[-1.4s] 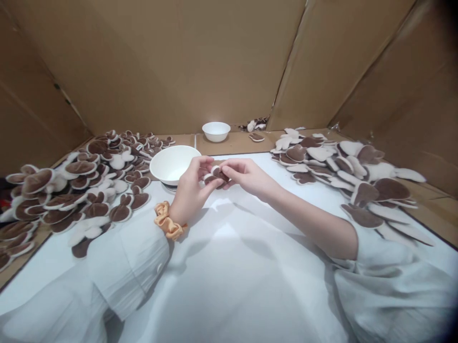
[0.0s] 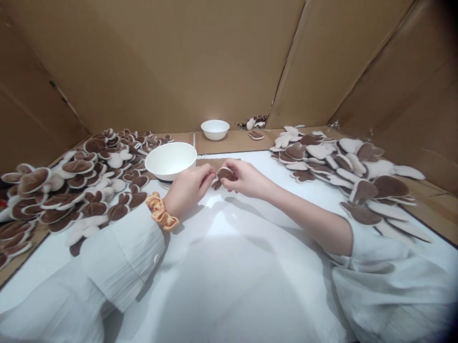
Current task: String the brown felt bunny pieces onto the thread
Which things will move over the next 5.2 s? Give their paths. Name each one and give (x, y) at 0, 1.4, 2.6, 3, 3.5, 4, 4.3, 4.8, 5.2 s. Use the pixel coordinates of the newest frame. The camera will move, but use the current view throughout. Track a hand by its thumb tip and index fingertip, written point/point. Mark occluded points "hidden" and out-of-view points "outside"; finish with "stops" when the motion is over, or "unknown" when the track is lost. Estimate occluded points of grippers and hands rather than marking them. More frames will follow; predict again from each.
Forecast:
brown felt bunny piece: (223, 176) (225, 174) (219, 165) (220, 162) (222, 161) (222, 160) (222, 173) (226, 176) (221, 169)
left hand: (214, 176)/(214, 181) (217, 176)/(215, 174) (212, 171)/(212, 173) (216, 169)/(214, 172) (216, 169)/(215, 171) (214, 170)/(214, 171) (211, 172)/(212, 173) (216, 179)/(216, 181) (212, 179)/(212, 177)
right hand: (224, 182)/(223, 179) (220, 177)/(228, 172) (220, 162)/(223, 166) (222, 159)/(222, 163) (224, 156)/(226, 158) (224, 156)/(225, 161) (223, 173)/(222, 173) (223, 182)/(225, 179) (219, 165)/(222, 170)

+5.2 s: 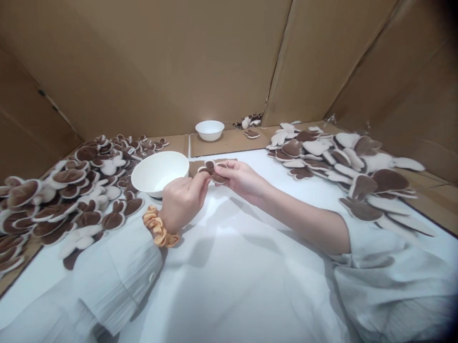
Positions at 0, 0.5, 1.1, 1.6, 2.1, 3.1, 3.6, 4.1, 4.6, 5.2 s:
brown felt bunny piece: (215, 171) (221, 177) (219, 173) (214, 172) (217, 170) (236, 142) (228, 151) (219, 163) (213, 172) (216, 174)
large white bowl with dark band: (160, 174) (160, 174) (160, 174) (160, 174) (160, 174) (160, 174) (159, 172) (186, 149) stops
needle with dark thread: hidden hidden hidden hidden hidden (216, 181) (207, 188) hidden hidden hidden
left hand: (206, 182)/(207, 180) (205, 179)/(207, 178) (210, 181)/(207, 181) (207, 180)/(206, 178) (202, 177)/(209, 177) (210, 186)/(220, 181) (175, 193)/(178, 170) (185, 161)/(190, 151) (208, 172)/(206, 176) (210, 174)/(209, 178)
right hand: (213, 167)/(216, 172) (217, 180)/(216, 182) (214, 171)/(216, 175) (213, 170)/(223, 177) (215, 168)/(220, 173) (239, 141)/(240, 139) (229, 154)/(226, 151) (221, 164)/(219, 160) (213, 175)/(218, 171) (218, 178)/(216, 176)

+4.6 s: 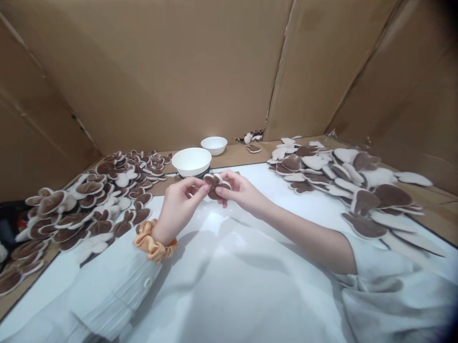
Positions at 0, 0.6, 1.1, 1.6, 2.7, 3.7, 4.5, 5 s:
brown felt bunny piece: (215, 186) (217, 189) (215, 187) (217, 192) (213, 191) (212, 189) (208, 191) (209, 193)
left hand: (210, 186)/(209, 189) (212, 189)/(211, 192) (208, 183)/(210, 186) (217, 192)/(216, 192) (215, 188)/(215, 193) (211, 184)/(215, 188) (213, 198)/(216, 195) (208, 196)/(209, 201)
right hand: (215, 189)/(219, 185) (218, 192)/(217, 189) (213, 189)/(222, 186) (216, 188)/(222, 193) (215, 193)/(216, 193) (218, 183)/(224, 190) (217, 196)/(215, 186) (216, 202)/(216, 195)

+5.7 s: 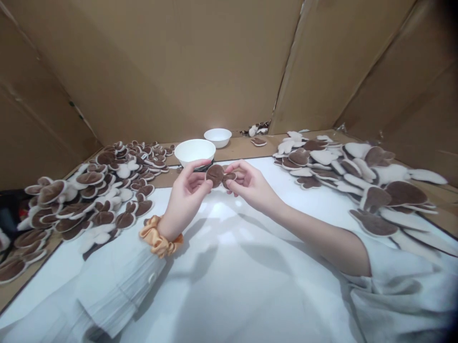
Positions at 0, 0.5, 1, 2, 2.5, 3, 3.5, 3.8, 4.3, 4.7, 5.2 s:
brown felt bunny piece: (219, 176) (220, 177) (219, 180) (224, 187) (221, 181) (216, 187) (172, 176) (101, 177) (56, 195) hidden hidden
left hand: (213, 180)/(212, 164) (213, 183)/(211, 170) (209, 182)/(208, 176) (217, 188)/(215, 183) (220, 196)/(214, 171) (221, 201)/(213, 174) (185, 185)/(160, 169) (123, 179)/(85, 170) (95, 191)/(68, 185) (68, 197)/(70, 192) (77, 193)/(76, 197)
right hand: (226, 182)/(227, 173) (228, 181)/(229, 172) (224, 184)/(221, 175) (229, 188)/(231, 184) (230, 188)/(226, 174) (226, 193)/(222, 175) (230, 189)/(227, 178) (229, 201)/(227, 196) (237, 208)/(237, 207) (240, 208)/(238, 207) (240, 209)/(240, 212)

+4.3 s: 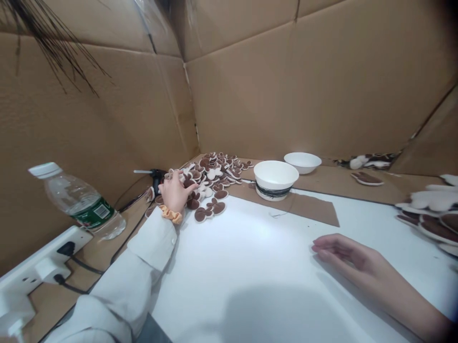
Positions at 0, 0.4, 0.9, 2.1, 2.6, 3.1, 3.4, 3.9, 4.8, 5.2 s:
brown felt bunny piece: hidden hidden hidden hidden outside (406, 248) (299, 247) (292, 249) (297, 253) (300, 252)
left hand: (195, 182)/(184, 174) (184, 181)/(184, 178) (187, 180)/(186, 182) outside unknown

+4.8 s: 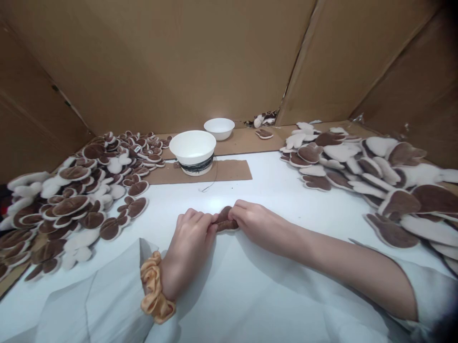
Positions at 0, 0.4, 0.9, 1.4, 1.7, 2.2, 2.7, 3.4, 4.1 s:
left hand: (212, 225)/(218, 225) (225, 224)/(219, 223) (227, 223)/(227, 222) (226, 223)/(222, 228) (225, 224)/(224, 229) (225, 217)/(223, 222) (221, 212)/(222, 218) stops
right hand: (238, 218)/(232, 228) (236, 227)/(236, 228) (241, 212)/(240, 229) (232, 221)/(230, 232) (241, 213)/(240, 228) (235, 225)/(239, 224) (234, 220)/(233, 212) (237, 211)/(236, 210) (235, 213)/(237, 222)

